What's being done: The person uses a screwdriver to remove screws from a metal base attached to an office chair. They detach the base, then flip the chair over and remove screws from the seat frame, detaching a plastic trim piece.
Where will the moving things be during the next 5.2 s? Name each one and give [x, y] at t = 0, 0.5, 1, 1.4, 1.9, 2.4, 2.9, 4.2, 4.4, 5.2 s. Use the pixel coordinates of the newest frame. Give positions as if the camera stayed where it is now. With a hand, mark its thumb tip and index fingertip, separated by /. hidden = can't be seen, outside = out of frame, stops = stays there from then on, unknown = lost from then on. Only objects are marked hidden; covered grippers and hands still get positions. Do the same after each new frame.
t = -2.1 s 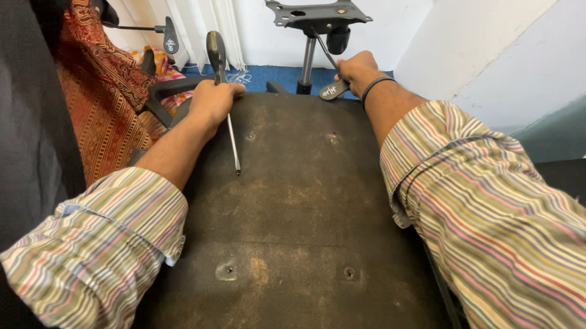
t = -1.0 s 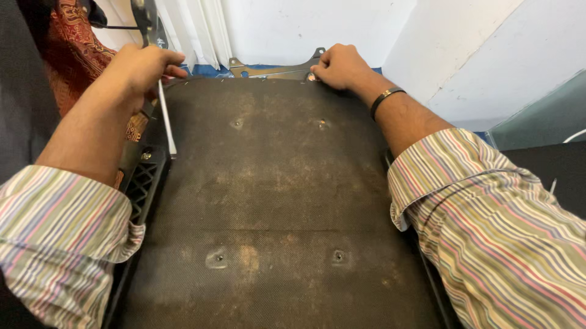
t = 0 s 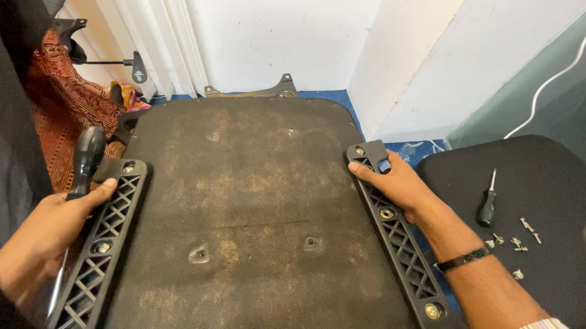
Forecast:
large black-handled screwdriver: [75, 203] [82, 141] [102, 98] [125, 117] [231, 167] [196, 157] [183, 177] [172, 172] [182, 198] [193, 123]
black chair seat with armrests: [254, 208] [256, 163] [240, 121] [236, 119] [266, 104] [276, 103] [274, 119] [277, 128] [282, 140] [288, 145]
left hand: [113, 188]/[117, 203] [118, 132]/[120, 142] [122, 100]/[120, 109] [137, 121]/[121, 131] [257, 172]/[230, 161] [232, 192]/[189, 152] [217, 223]/[176, 170] [194, 191]/[162, 177] [197, 223]/[169, 207] [191, 184]/[203, 164]
right hand: [348, 165]/[364, 153] [371, 117]/[375, 118] [321, 88]/[326, 75] [317, 101]/[349, 78] [312, 130]/[352, 110] [314, 162]/[319, 108] [321, 182]/[326, 131] [285, 204]/[288, 164] [299, 229]/[298, 184] [159, 83]/[179, 25]

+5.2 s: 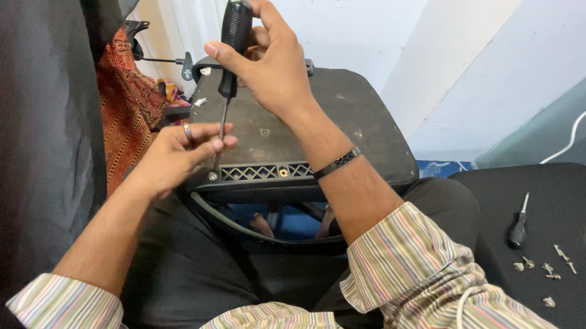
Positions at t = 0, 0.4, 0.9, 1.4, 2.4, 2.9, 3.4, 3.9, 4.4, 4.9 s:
large black-handled screwdriver: [228, 90] [230, 85] [231, 88] [221, 91] [197, 87] [201, 89] stops
left hand: [219, 142]/[230, 130] [218, 149]/[227, 141] [217, 149]/[226, 143] [213, 155]/[224, 149] [203, 99]/[202, 90] [203, 96]/[197, 72] [207, 101]/[204, 74] [204, 106]/[199, 72] [204, 114]/[209, 84] [209, 118]/[208, 86]
right hand: [210, 50]/[230, 10] [200, 40]/outside [221, 22]/outside [197, 18]/[213, 10] [166, 26]/outside [182, 22]/outside [181, 32]/outside [190, 33]/[186, 6] [193, 41]/[187, 8] [179, 48]/[185, 12]

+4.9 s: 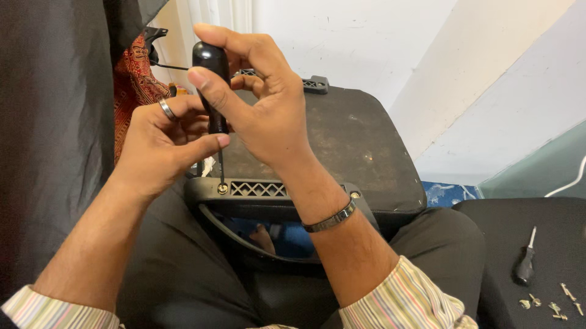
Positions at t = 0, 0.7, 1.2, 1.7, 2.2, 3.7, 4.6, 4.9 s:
left hand: [220, 140]/[222, 108] [223, 131]/[226, 96] [225, 132]/[222, 97] [228, 132]/[222, 100] [226, 133]/[224, 105] [224, 182]/[233, 174] [219, 181]/[230, 172] [218, 175]/[229, 170]
right hand: [196, 77]/[204, 42] [225, 64]/[223, 32] [212, 71]/[218, 34] [213, 70]/[214, 37] [219, 61]/[216, 35] [200, 62]/[205, 27] [190, 61]/[192, 28] [199, 58]/[204, 23]

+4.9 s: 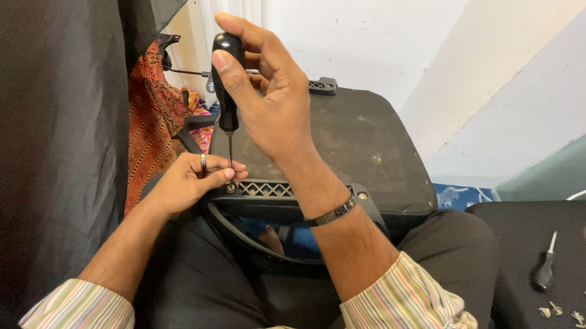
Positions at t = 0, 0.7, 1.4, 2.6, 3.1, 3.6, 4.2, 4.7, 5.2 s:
large black-handled screwdriver: [229, 114] [229, 113] [234, 113] [229, 108] [231, 105] [157, 110] [161, 116] [161, 117] [172, 119]
left hand: [231, 174]/[241, 169] [229, 170]/[236, 164] [230, 170]/[234, 164] [228, 166]/[234, 162] [225, 166]/[232, 160] [183, 150]/[192, 146] stops
right hand: [219, 60]/[225, 26] [236, 60]/[231, 26] [225, 62]/[230, 22] [227, 60]/[233, 12] [242, 67]/[257, 19] [225, 190]/[235, 185] [222, 191]/[229, 179] [228, 184]/[214, 177] [229, 185]/[214, 182]

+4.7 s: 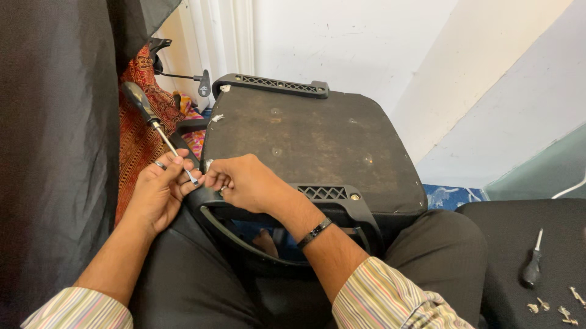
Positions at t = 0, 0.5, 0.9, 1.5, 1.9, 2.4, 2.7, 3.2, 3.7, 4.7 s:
large black-handled screwdriver: [157, 125] [168, 127] [172, 125] [171, 125] [178, 121] [178, 124] [178, 125] [184, 124] [227, 96] [499, 168]
small metal screw: [223, 190] [224, 188] [224, 187] [226, 186] [226, 185] [227, 189] [227, 190] [228, 189] [289, 145] [562, 237]
left hand: [179, 159]/[186, 153] [181, 159]/[190, 154] [183, 159]/[194, 154] [185, 159]/[194, 155] [187, 160]/[198, 153] [186, 162]/[197, 155] [186, 163]/[198, 156] [190, 162]/[201, 159] [236, 144]/[241, 144] [491, 211]/[492, 215]
right hand: [225, 190]/[210, 182] [226, 190]/[211, 187] [225, 187]/[210, 183] [227, 188]/[216, 183] [221, 189]/[226, 172] [225, 195]/[218, 181] [228, 190]/[223, 186] [231, 190]/[226, 188] [288, 145]/[284, 138] [533, 238]/[541, 239]

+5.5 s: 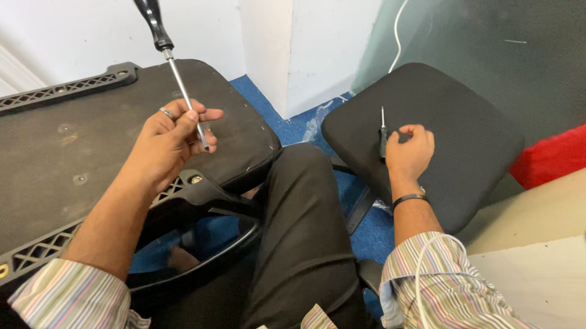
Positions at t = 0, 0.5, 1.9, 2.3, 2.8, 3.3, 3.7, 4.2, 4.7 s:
large black-handled screwdriver: [169, 57] [164, 80] [163, 89] [158, 90] [154, 91] [144, 97] [157, 94] [167, 90] [170, 90]
small metal screw: [385, 147] [380, 166] stops
small metal screw: [196, 179] [196, 179] [164, 168] [170, 168] [173, 168] [173, 166] [172, 168] [169, 175] [164, 173]
left hand: [193, 109]/[203, 111] [191, 143]/[199, 142] [193, 149]/[200, 147] [193, 148]/[200, 147] [191, 148]/[199, 148] [194, 152]/[199, 153] [195, 150]/[201, 143] stops
right hand: [396, 134]/[402, 132] [160, 61]/outside [93, 14]/[101, 13] [90, 17]/[100, 13] [74, 17]/[91, 15] [56, 38]/[61, 39] [79, 8]/[89, 25] outside [96, 17]/outside

